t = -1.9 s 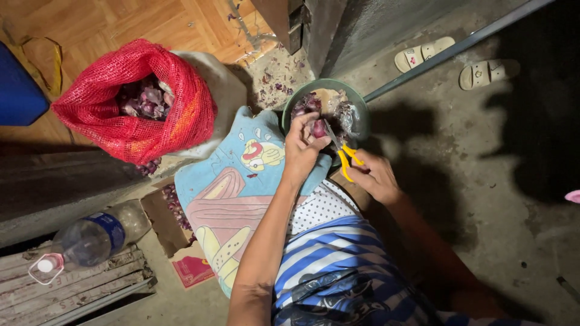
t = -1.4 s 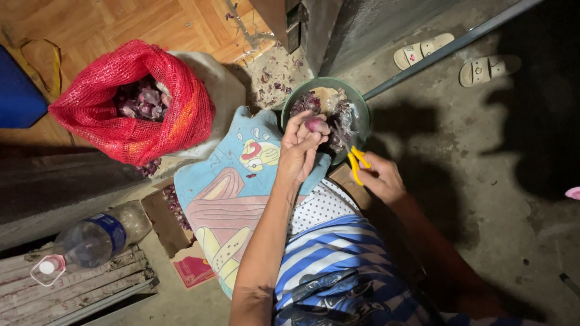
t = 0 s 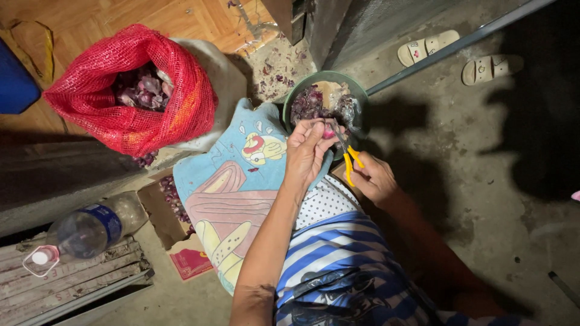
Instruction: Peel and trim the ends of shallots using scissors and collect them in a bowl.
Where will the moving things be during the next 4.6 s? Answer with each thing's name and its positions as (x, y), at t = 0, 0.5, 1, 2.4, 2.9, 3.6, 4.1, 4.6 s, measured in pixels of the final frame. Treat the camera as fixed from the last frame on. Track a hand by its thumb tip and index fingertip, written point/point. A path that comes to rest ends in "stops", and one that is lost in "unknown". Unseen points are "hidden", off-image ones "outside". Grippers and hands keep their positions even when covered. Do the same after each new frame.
yellow-handled scissors: (347, 151) (349, 150) (349, 150) (355, 152) (361, 147) (366, 146) (357, 149) (366, 130)
left hand: (319, 126)/(322, 122) (322, 131)/(323, 122) (325, 131)/(326, 123) (329, 138)/(323, 121) (325, 134)/(322, 118) stops
right hand: (350, 173)/(357, 167) (352, 174)/(355, 163) (353, 172)/(361, 169) (360, 168)/(362, 170) (366, 164)/(370, 175) (371, 160)/(375, 168) (362, 167)/(367, 156) (372, 147)/(371, 150)

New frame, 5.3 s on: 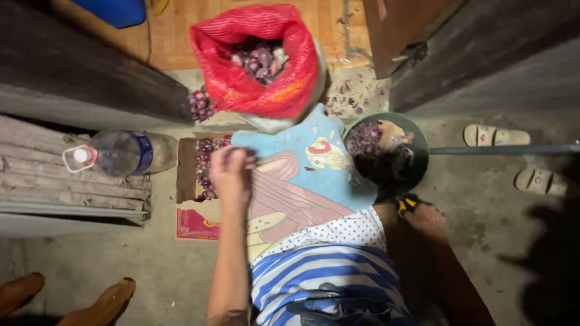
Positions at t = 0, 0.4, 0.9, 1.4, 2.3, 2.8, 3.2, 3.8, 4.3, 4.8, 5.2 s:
yellow-handled scissors: (401, 202) (397, 192) (404, 192) (400, 182) (404, 157) (412, 166) (412, 164) (410, 177) (408, 186) stops
purple shallot: hidden hidden hidden hidden (306, 73) (390, 121) (398, 137) (399, 148) (402, 156) stops
left hand: (243, 152)/(238, 146) (208, 131)/(195, 122) (242, 87)/(233, 85) (248, 74)/(243, 61) (293, 70)/(301, 54) (377, 101)/(397, 103) (395, 139)/(400, 124) (400, 159)/(403, 138) (403, 168)/(406, 148) stops
right hand: (401, 210)/(411, 207) (406, 202)/(410, 198) (407, 202)/(417, 198) (395, 195)/(409, 192) (402, 176)/(406, 172) (408, 190)/(428, 175) (405, 186)/(413, 179) (405, 198)/(409, 189) (404, 205)/(400, 207) (403, 204)/(400, 210) (409, 204)/(412, 213)

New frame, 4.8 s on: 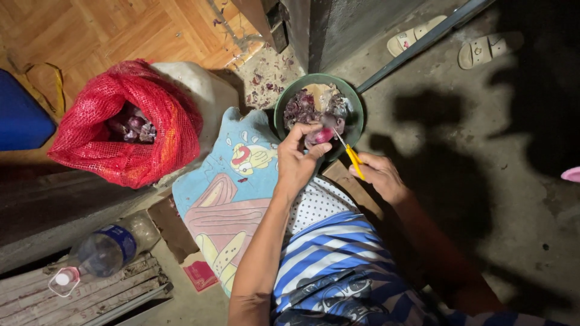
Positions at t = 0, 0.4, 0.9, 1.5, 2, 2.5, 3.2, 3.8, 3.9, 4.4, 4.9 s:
yellow-handled scissors: (349, 150) (348, 148) (347, 149) (354, 131) (340, 142) (339, 141) (341, 149) (343, 143) (344, 138) (348, 113) (362, 144)
purple shallot: (321, 136) (322, 133) (321, 134) (312, 129) (311, 128) (309, 129) (311, 132) (310, 134) (308, 134) (289, 131) (257, 151)
left hand: (330, 146)/(321, 130) (327, 143)/(319, 126) (317, 136)/(319, 122) (303, 129)/(310, 114) (304, 132)/(303, 119) (313, 140)/(304, 124) (312, 139)/(306, 124) (311, 142)/(305, 124) (304, 141)/(301, 121) (285, 137)/(288, 120) (248, 157)/(250, 141)
right hand: (353, 169)/(356, 174) (358, 166)/(365, 172) (351, 172)/(360, 164) (354, 146)/(353, 148) (350, 163)/(352, 145) (344, 163)/(350, 152) (348, 166)/(350, 170) (349, 159)/(355, 169) (352, 156)/(358, 164) (345, 131)/(357, 121) (373, 140)/(382, 148)

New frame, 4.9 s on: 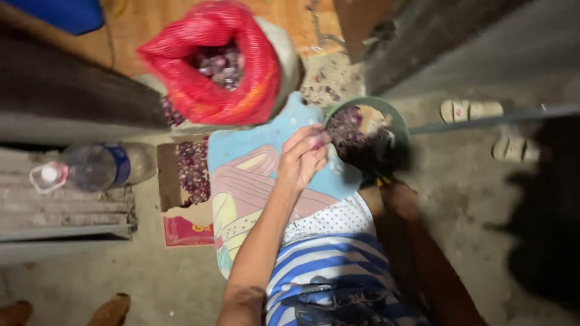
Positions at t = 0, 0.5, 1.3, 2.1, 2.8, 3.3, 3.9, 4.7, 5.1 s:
yellow-handled scissors: (380, 179) (383, 177) (377, 169) (353, 152) (368, 161) (385, 174) (378, 180) (389, 180) (385, 177)
purple shallot: hidden hidden hidden (324, 110) (351, 137) (374, 152) (377, 152) (364, 149) (370, 151)
left hand: (310, 141)/(318, 127) (179, 165)/(157, 163) (224, 67)/(216, 54) (313, 113)/(313, 102) (344, 136)/(347, 126) (370, 151)/(373, 141) (370, 150)/(380, 141) (363, 160)/(364, 143) (368, 161)/(363, 130)
right hand: (392, 180)/(396, 191) (389, 184)/(393, 185) (378, 180)/(386, 180) (353, 176)/(365, 166) (365, 182)/(370, 167) (377, 197)/(388, 192) (377, 196)/(373, 207) (389, 205)/(402, 195) (386, 200)/(393, 193)

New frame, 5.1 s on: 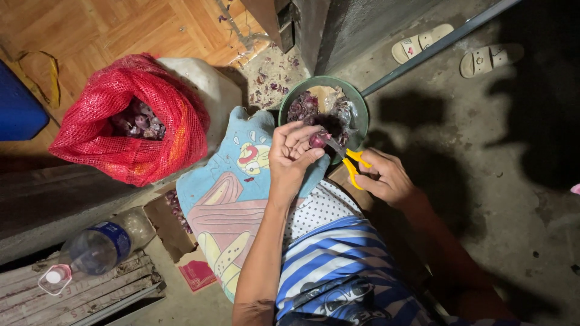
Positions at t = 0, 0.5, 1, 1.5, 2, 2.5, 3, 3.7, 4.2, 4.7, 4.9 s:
yellow-handled scissors: (347, 157) (356, 157) (350, 158) (351, 152) (342, 157) (349, 153) (360, 134) (353, 141) (354, 143) (343, 121) (332, 120)
purple shallot: (318, 140) (320, 139) (320, 137) (316, 134) (315, 137) (313, 134) (290, 145) hidden hidden hidden hidden
pinkish-purple shallot: hidden hidden hidden hidden hidden hidden hidden hidden hidden (141, 129) (160, 141)
left hand: (320, 151)/(303, 124) (316, 144)/(311, 130) (324, 148)/(314, 129) (317, 145)/(309, 134) (318, 146)/(309, 127) (315, 144)/(304, 128) (293, 152)/(284, 138) (141, 208)/(132, 206) (149, 117)/(142, 115) (146, 133)/(133, 123) (166, 148)/(142, 133)
right hand: (356, 179)/(361, 169) (364, 175)/(359, 179) (357, 177)/(356, 173) (358, 169)/(359, 167) (349, 179)/(358, 167) (355, 170)/(354, 171) (357, 150)/(365, 138) (355, 153)/(369, 147) (355, 154)/(370, 151) (349, 132)/(352, 125) (338, 134)/(344, 128)

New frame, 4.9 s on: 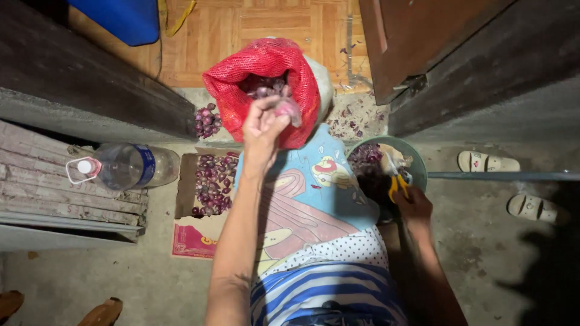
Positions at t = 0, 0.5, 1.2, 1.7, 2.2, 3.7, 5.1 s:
yellow-handled scissors: (397, 179) (400, 196) (399, 199) (411, 218) (406, 217) (405, 222) (413, 224)
pinkish-purple shallot: (286, 111) (351, 153) (387, 180) (391, 184) (397, 190) (403, 197) (398, 195)
left hand: (287, 120)/(278, 97) (343, 141)/(350, 137) (393, 190)/(395, 157) (400, 203)/(395, 173) (402, 208)/(405, 160) (404, 215)/(409, 166) (398, 209)/(404, 169)
right hand: (396, 194)/(402, 191) (397, 216)/(413, 207) (400, 217)/(406, 219) (408, 244)/(424, 229) (401, 241)/(417, 219) (407, 242)/(405, 249) (414, 245)/(417, 247)

